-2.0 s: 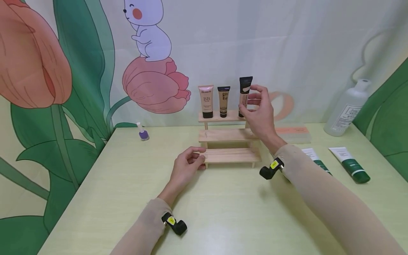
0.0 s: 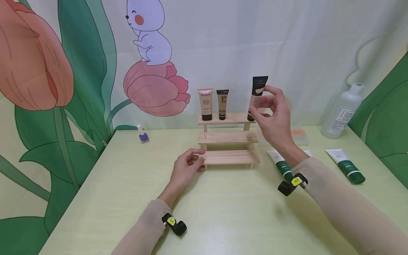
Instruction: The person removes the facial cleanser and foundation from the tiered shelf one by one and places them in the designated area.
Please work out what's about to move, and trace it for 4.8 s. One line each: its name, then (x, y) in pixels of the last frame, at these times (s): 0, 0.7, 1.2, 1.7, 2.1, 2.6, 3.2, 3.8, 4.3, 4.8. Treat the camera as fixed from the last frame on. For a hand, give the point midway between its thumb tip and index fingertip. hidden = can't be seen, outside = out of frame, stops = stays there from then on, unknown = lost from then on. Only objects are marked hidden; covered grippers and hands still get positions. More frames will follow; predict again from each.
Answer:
long black and beige foundation tube: (256, 99) (293, 104) (326, 109) (345, 119) (359, 131) (372, 151) (382, 179) (383, 200) (379, 207) (376, 211)
right hand: (252, 100) (286, 104) (316, 109) (334, 117) (346, 131) (359, 147) (368, 171) (367, 187) (363, 197) (366, 192)

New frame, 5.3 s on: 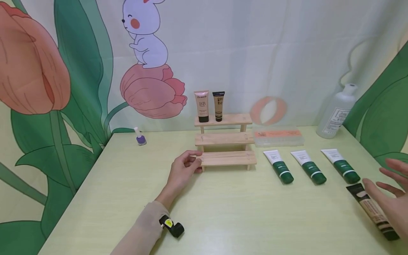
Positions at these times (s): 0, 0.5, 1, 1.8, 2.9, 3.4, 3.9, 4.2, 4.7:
small tan foundation tube with black ends: (218, 106) (218, 106) (218, 106) (218, 106) (219, 106) (227, 105) (242, 111) (252, 115) (274, 124)
right hand: (363, 165) (321, 135) (277, 112) (233, 105) (218, 106) (225, 105) (239, 111) (248, 114) (268, 121)

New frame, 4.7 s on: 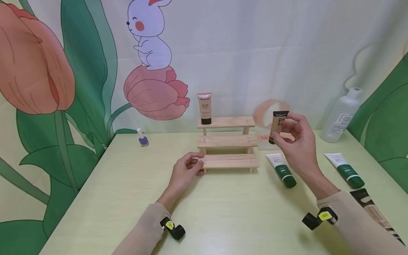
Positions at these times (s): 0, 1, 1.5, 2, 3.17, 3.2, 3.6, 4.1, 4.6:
small tan foundation tube with black ends: (277, 127) (330, 159) (341, 185) (339, 203) (338, 207) stops
right hand: (271, 124) (320, 155) (327, 176) (325, 191) (324, 192) (325, 192) (333, 183) (311, 153) (250, 121)

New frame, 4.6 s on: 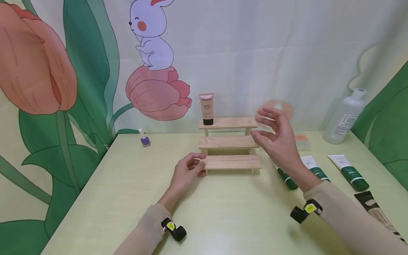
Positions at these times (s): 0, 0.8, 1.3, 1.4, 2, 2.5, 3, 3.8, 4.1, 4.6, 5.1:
pink BB cream tube with black cap: (207, 109) (207, 109) (207, 109) (207, 109) (213, 107) (237, 104) (272, 113) (311, 140) (313, 160) (311, 188) hidden
right hand: (253, 122) (216, 108) (208, 107) (207, 108) (212, 106) (235, 103) (267, 112) (304, 135) (305, 152) (304, 175) unknown

